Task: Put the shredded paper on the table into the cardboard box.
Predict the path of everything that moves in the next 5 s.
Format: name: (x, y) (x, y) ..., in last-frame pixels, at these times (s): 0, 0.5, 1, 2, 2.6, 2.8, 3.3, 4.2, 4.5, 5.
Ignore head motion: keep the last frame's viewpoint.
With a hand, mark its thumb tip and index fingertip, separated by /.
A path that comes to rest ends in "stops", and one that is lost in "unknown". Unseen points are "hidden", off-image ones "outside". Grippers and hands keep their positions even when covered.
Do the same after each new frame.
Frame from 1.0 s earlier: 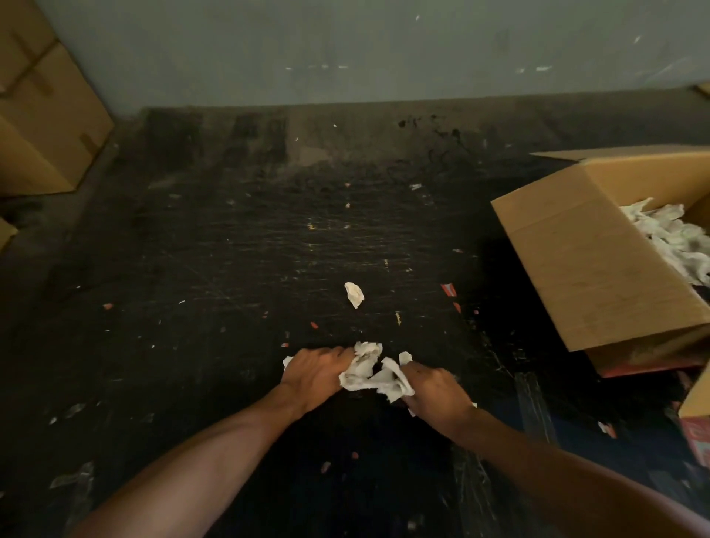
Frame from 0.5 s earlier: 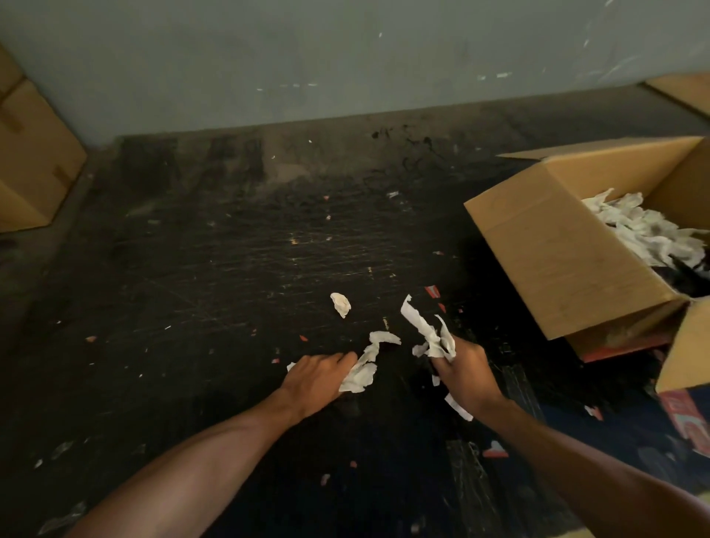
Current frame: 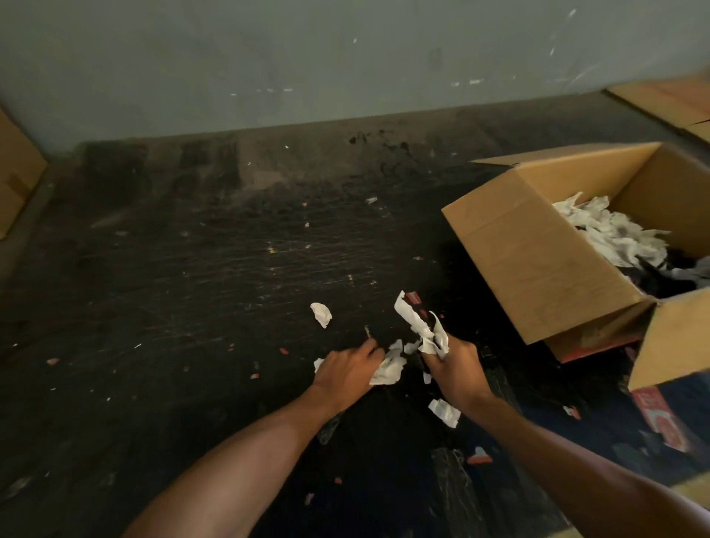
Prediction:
small bunch of shredded white paper: (387, 367) (322, 312) (330, 318) (361, 381) (555, 202) (671, 154) (639, 212) hidden hidden hidden
bunch of long shredded paper strips: (426, 331) (410, 317) (415, 413) (447, 353) outside outside outside hidden hidden hidden
crumpled white paper scrap: (321, 314) (330, 289) hidden hidden hidden hidden hidden hidden hidden hidden
flat white paper scrap: (445, 413) (445, 413) (450, 380) hidden hidden hidden hidden hidden hidden hidden
left hand: (371, 375)/(379, 351) (321, 307)/(324, 276) (329, 335)/(317, 310) (355, 401)/(354, 356) (566, 213)/(554, 200) (699, 157)/(667, 154) (685, 226)/(601, 202) (635, 279)/(580, 243) (637, 282)/(563, 245) (649, 274)/(597, 247)
right hand: (424, 349)/(422, 350) (413, 341)/(409, 334) (461, 462)/(446, 428) (447, 369)/(442, 366) outside outside outside/(696, 190) (584, 247)/(561, 231) (579, 250)/(554, 233) (632, 256)/(604, 230)

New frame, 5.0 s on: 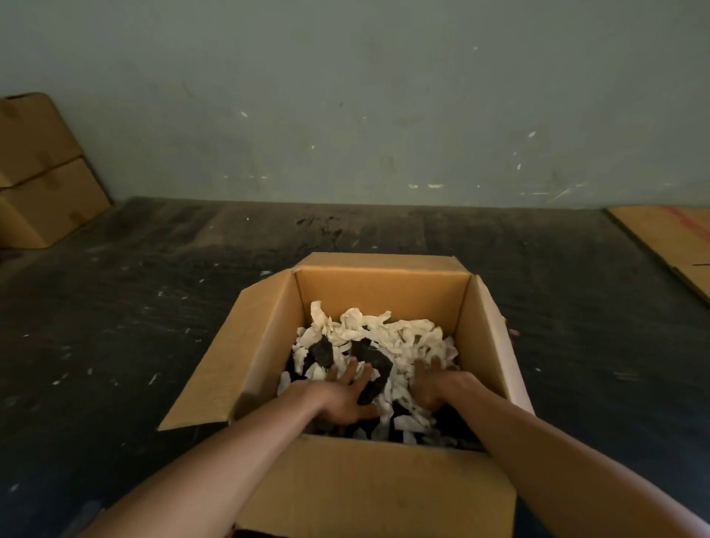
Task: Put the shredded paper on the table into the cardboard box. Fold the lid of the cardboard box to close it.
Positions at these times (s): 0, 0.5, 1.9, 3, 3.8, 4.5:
cardboard box with red print: (383, 388) (375, 405) (347, 485) (362, 459) (374, 385) (375, 373)
left hand: (382, 411)/(369, 366) (311, 362)/(319, 325) (193, 416)/(109, 360) (291, 483)/(310, 424) (299, 321)/(276, 298) (301, 320)/(281, 300)
right hand: (423, 391)/(420, 353) (491, 329)/(494, 306) (435, 492)/(428, 429) (506, 508)/(483, 448) (459, 320)/(480, 289) (464, 210)/(477, 208)

